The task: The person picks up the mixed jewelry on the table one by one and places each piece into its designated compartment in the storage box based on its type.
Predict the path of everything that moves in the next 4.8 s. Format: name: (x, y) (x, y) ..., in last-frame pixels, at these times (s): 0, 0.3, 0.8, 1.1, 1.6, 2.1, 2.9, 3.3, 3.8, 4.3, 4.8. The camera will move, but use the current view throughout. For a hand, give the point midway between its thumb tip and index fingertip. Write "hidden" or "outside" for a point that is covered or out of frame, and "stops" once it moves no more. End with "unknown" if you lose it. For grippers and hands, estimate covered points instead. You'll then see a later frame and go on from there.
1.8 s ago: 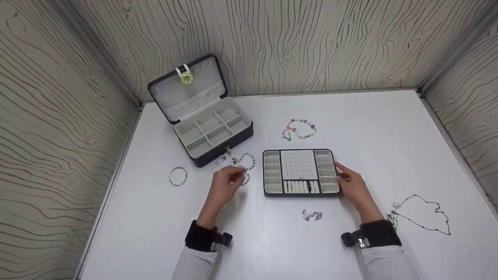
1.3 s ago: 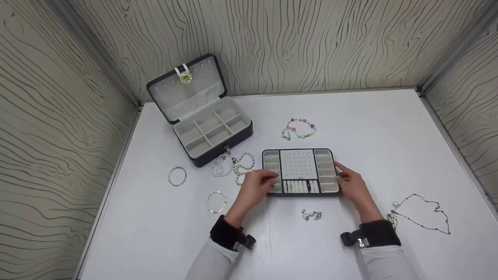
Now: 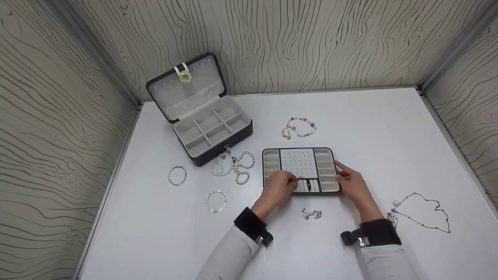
left hand: (302, 189) (302, 188) (305, 190) (303, 188) (301, 188) (304, 189) (303, 192) (303, 193) (300, 195) (285, 186) (272, 179)

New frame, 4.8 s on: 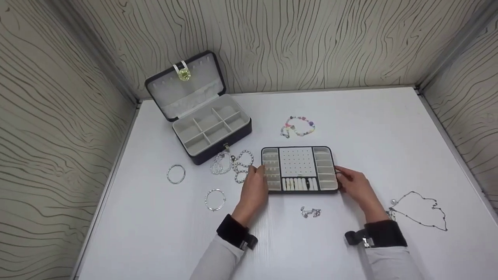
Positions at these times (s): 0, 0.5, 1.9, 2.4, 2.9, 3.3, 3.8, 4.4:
pearl stud earring: hidden (366, 195) (365, 193) (364, 193) (363, 192) (360, 184) (345, 175) (325, 173)
right hand: (342, 176) (377, 175) (368, 202) (367, 202) (369, 200) (364, 192) (350, 180) (331, 178)

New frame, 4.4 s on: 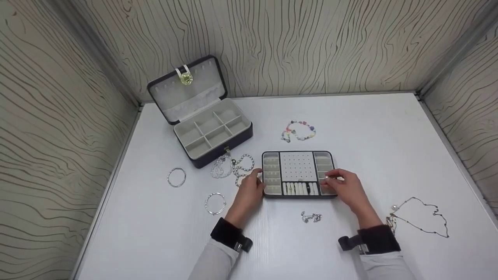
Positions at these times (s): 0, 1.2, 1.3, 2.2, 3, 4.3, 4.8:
pearl stud earring: (326, 177) (312, 174) stops
pearl stud earring: (395, 208) (395, 208) (395, 208) (395, 208) (395, 208) (393, 203) (369, 189)
right hand: (332, 183) (319, 180) (319, 180) (331, 183) (404, 204) (399, 208) (374, 195)

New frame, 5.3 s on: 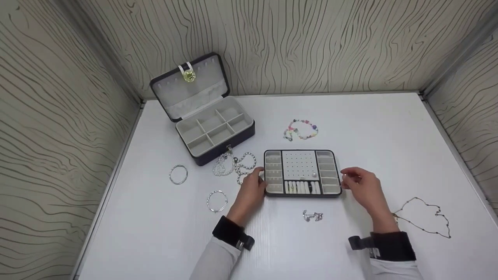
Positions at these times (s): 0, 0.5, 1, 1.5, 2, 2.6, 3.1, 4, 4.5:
pearl stud earring: (343, 176) (317, 170) (309, 170) (309, 171) (308, 174) (354, 167) stops
jewelry organizer tray: (302, 173) (302, 173) (302, 173) (302, 173) (302, 173) (302, 173) (302, 173) (313, 173) (335, 169)
left hand: (272, 181) (272, 181) (272, 181) (272, 181) (272, 181) (271, 182) (271, 187) (286, 200) (307, 195)
right hand: (349, 181) (324, 176) (316, 176) (316, 175) (314, 179) (330, 177) (346, 187) (358, 190) (381, 186)

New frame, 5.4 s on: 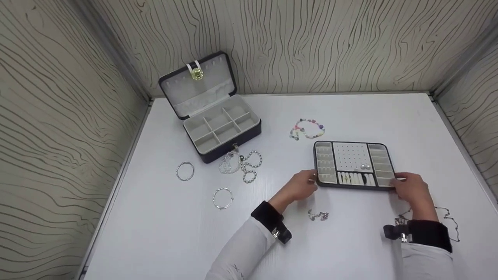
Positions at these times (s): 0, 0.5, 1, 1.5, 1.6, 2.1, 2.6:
left hand: (322, 185) (266, 162) (208, 158) (205, 155) stops
right hand: (400, 184) (365, 162) (331, 159) (306, 156) (303, 155) (288, 149) unknown

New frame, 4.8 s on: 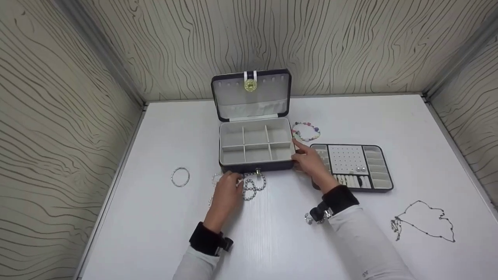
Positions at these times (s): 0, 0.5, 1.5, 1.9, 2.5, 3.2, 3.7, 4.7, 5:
silver pearl bead strand: (253, 186) (255, 184) (252, 182) (245, 179) (230, 144) (229, 126) (231, 131) (238, 141) (236, 139)
left hand: (248, 188) (254, 194) (254, 184) (249, 170) (234, 134) (233, 115) (232, 125) (241, 151) (243, 155)

